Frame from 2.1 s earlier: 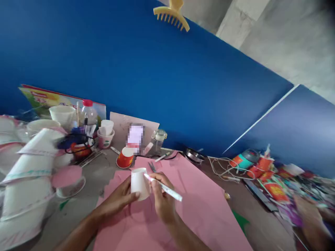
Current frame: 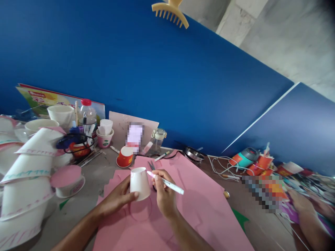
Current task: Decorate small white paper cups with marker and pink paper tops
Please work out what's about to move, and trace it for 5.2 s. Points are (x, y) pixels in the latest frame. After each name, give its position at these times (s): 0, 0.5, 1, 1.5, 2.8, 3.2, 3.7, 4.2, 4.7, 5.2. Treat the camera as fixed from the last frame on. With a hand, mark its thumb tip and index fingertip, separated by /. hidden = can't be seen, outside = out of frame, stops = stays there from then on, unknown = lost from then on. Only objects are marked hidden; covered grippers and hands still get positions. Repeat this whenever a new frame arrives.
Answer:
small white paper cup: (139, 183) (139, 183) (139, 182) (140, 183) (139, 183) (139, 184) (139, 184) (138, 182) (140, 176) (135, 179)
white marker with pink tip: (166, 183) (166, 182) (165, 186) (163, 187) (167, 183) (166, 184) (167, 184) (170, 181) (159, 184) (151, 195)
left hand: (140, 190)/(146, 172) (139, 189)/(145, 171) (139, 189)/(145, 172) (140, 189)/(145, 170) (140, 189)/(144, 170) (139, 191)/(144, 170) (140, 190)/(145, 170) (139, 188)/(143, 170) (136, 180)/(140, 167) (141, 188)/(144, 175)
right hand: (157, 174)/(151, 175) (158, 174)/(151, 176) (155, 179)/(149, 178) (153, 179)/(148, 179) (158, 176)/(151, 177) (157, 177)/(150, 178) (158, 176)/(152, 177) (165, 173)/(159, 165) (150, 179)/(152, 166) (144, 191)/(144, 176)

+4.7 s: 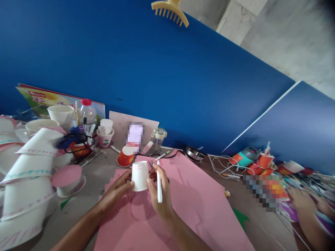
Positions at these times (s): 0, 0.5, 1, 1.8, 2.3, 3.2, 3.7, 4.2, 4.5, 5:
white marker with pink tip: (159, 183) (151, 194) (162, 194) (158, 195) (159, 194) (161, 190) (162, 187) (162, 188) (160, 192) (158, 193)
left hand: (136, 180)/(140, 167) (141, 187)/(145, 175) (140, 185)/(143, 174) (141, 186)/(142, 174) (141, 186)/(142, 174) (141, 186)/(143, 174) (140, 186)/(143, 171) stops
right hand: (150, 178)/(152, 166) (144, 190)/(144, 176) (155, 188)/(145, 178) (148, 187)/(141, 181) (150, 185)/(142, 179) (153, 181)/(145, 177) (155, 179)/(147, 175) (156, 179)/(148, 177) (152, 185)/(145, 180) (149, 186)/(142, 181)

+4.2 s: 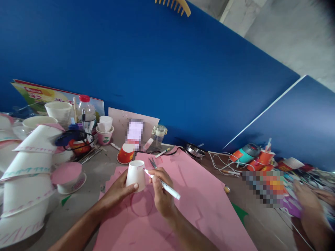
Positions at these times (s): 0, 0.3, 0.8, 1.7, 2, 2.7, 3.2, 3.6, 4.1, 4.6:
white marker with pink tip: (163, 185) (160, 189) (158, 189) (163, 184) (164, 184) (163, 184) (163, 185) (168, 176) (158, 180) (156, 185)
left hand: (140, 181)/(142, 167) (140, 182)/(142, 166) (140, 182)/(142, 166) (139, 181)/(140, 165) (140, 182)/(141, 166) (140, 183)/(143, 167) (140, 182)/(142, 166) (139, 182)/(141, 165) (136, 173)/(138, 161) (137, 173)/(139, 161)
right hand: (156, 176)/(148, 174) (153, 182)/(145, 177) (149, 183)/(142, 178) (156, 175)/(147, 174) (157, 177)/(147, 174) (157, 176)/(147, 173) (155, 177)/(146, 176) (165, 169)/(161, 159) (148, 177)/(153, 162) (147, 181)/(152, 166)

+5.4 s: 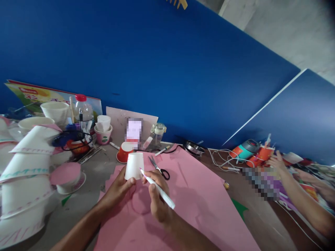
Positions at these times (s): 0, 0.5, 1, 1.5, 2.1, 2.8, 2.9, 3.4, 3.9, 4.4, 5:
white marker with pink tip: (158, 189) (157, 190) (158, 188) (158, 188) (157, 188) (157, 189) (157, 189) (159, 186) (162, 183) (163, 180) (168, 179)
left hand: (137, 175)/(141, 167) (139, 179)/(140, 165) (131, 173)/(138, 164) (132, 172)/(137, 163) (132, 172)/(138, 163) (131, 171)/(136, 162) (131, 171)/(136, 162) (133, 172)/(137, 163) (132, 171)/(138, 164) (129, 170)/(135, 165) (128, 168)/(135, 164)
right hand: (153, 186)/(144, 176) (151, 184)/(142, 175) (152, 183)/(142, 177) (152, 182)/(141, 176) (151, 181)/(141, 177) (150, 181)/(140, 182) (150, 181)/(140, 182) (152, 180)/(143, 177) (154, 176)/(147, 174) (158, 172)/(150, 171) (162, 171)/(153, 170)

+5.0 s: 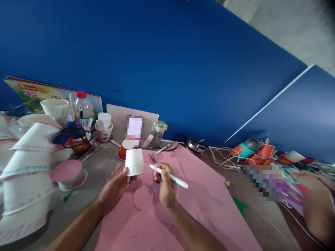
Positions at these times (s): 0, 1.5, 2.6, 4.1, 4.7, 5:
small white paper cup: (135, 162) (149, 173) (143, 174) stops
white marker with pink tip: (169, 176) (160, 171) (154, 191) (159, 183) (158, 183) (156, 184)
small white marker cap: (128, 179) (124, 167) (124, 165) (129, 172) stops
left hand: (129, 166)/(136, 161) (130, 164)/(129, 162) (124, 164)/(125, 158) (128, 170)/(130, 172) stops
right hand: (163, 168)/(155, 167) (151, 174)/(153, 158) (148, 190)/(145, 183) (154, 181)/(148, 180) (152, 181)/(147, 181) (150, 183)/(145, 182)

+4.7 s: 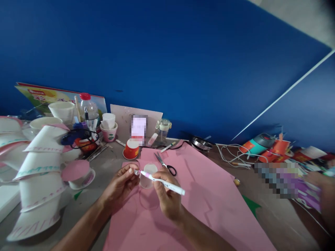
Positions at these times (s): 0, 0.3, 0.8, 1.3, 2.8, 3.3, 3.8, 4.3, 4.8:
white marker with pink tip: (163, 183) (162, 184) (158, 185) (156, 192) (157, 193) (151, 200) (152, 198) (150, 195) (148, 200)
left hand: (135, 168)/(136, 170) (135, 169)/(137, 170) (138, 170)/(140, 173) (137, 171)/(140, 177) (134, 170)/(140, 181) (133, 168)/(139, 176) (128, 166)/(136, 165) (134, 166)/(135, 173) (134, 166)/(135, 173)
right hand: (157, 181)/(152, 181) (155, 182)/(150, 182) (151, 184)/(145, 182) (147, 190)/(140, 191) (147, 191)/(139, 188) (143, 196)/(134, 191) (144, 194)/(137, 189) (143, 195)/(135, 189) (145, 196)/(136, 196)

